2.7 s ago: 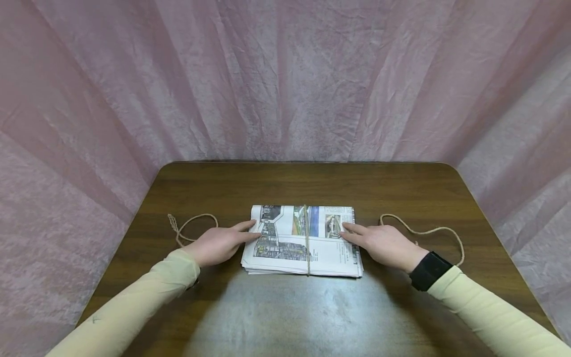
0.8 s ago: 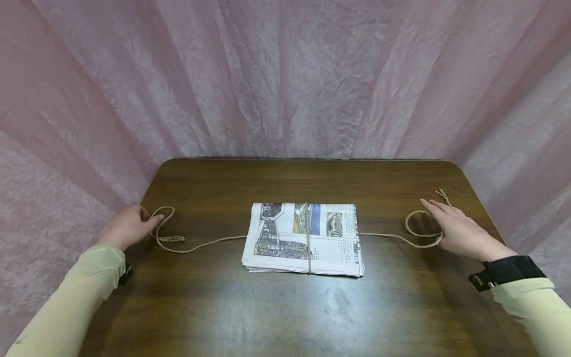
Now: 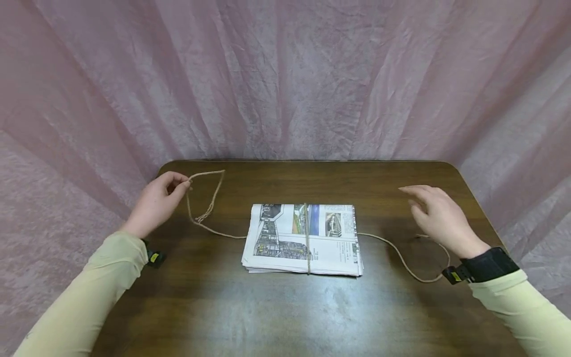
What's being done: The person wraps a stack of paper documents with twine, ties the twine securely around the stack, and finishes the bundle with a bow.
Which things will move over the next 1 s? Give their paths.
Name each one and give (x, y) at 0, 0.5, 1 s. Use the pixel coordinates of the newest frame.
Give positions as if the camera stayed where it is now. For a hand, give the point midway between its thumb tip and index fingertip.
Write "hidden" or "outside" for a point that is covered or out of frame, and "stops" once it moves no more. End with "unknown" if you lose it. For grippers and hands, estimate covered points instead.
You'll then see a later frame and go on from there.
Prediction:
left hand: (188, 183) (248, 171) (275, 179)
right hand: (401, 195) (312, 193) (316, 186)

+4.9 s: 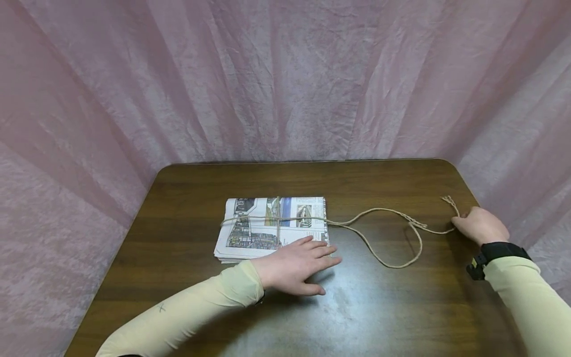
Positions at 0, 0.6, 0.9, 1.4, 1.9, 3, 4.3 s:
left hand: (330, 272) (330, 265) (322, 229) (326, 213) (291, 198) (249, 195) (267, 210)
right hand: (456, 223) (462, 198) (418, 195) (338, 210) (336, 208) (342, 214) (338, 216)

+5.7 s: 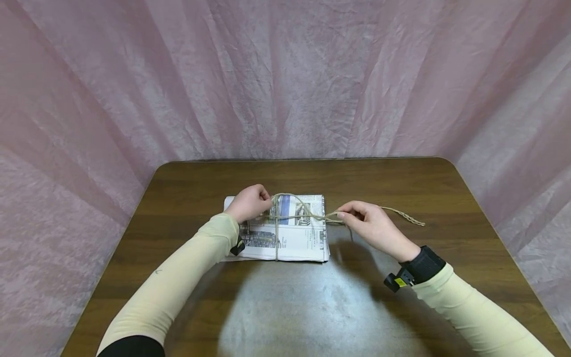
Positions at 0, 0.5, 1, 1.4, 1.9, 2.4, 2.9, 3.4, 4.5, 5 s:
length of tan twine: (278, 218) (279, 218) (279, 218) (279, 218) (279, 218) (279, 225) stops
left hand: (266, 203) (267, 208) (273, 212) (282, 229) (289, 234) (313, 272) (315, 276) (276, 220) (280, 215) (279, 215)
right hand: (335, 215) (334, 214) (335, 212) (337, 211) (339, 209) (332, 207) (330, 200) (300, 255) (371, 259) (410, 247)

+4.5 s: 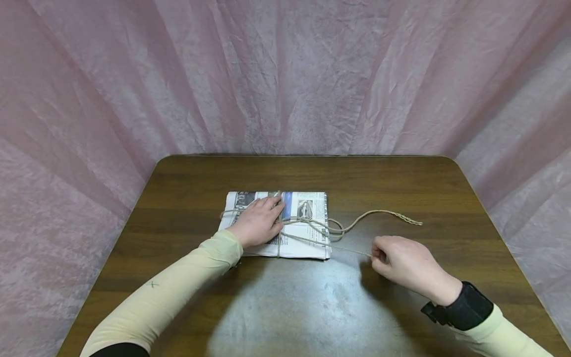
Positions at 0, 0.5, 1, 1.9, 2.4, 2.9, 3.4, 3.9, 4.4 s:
left hand: (282, 212) (282, 212) (283, 212) (285, 211) (303, 240) (305, 241) (304, 255) (294, 248) (270, 239)
right hand: (374, 258) (414, 247) (398, 242) (343, 250) (333, 229) (326, 205) (316, 189) (307, 191) (314, 202)

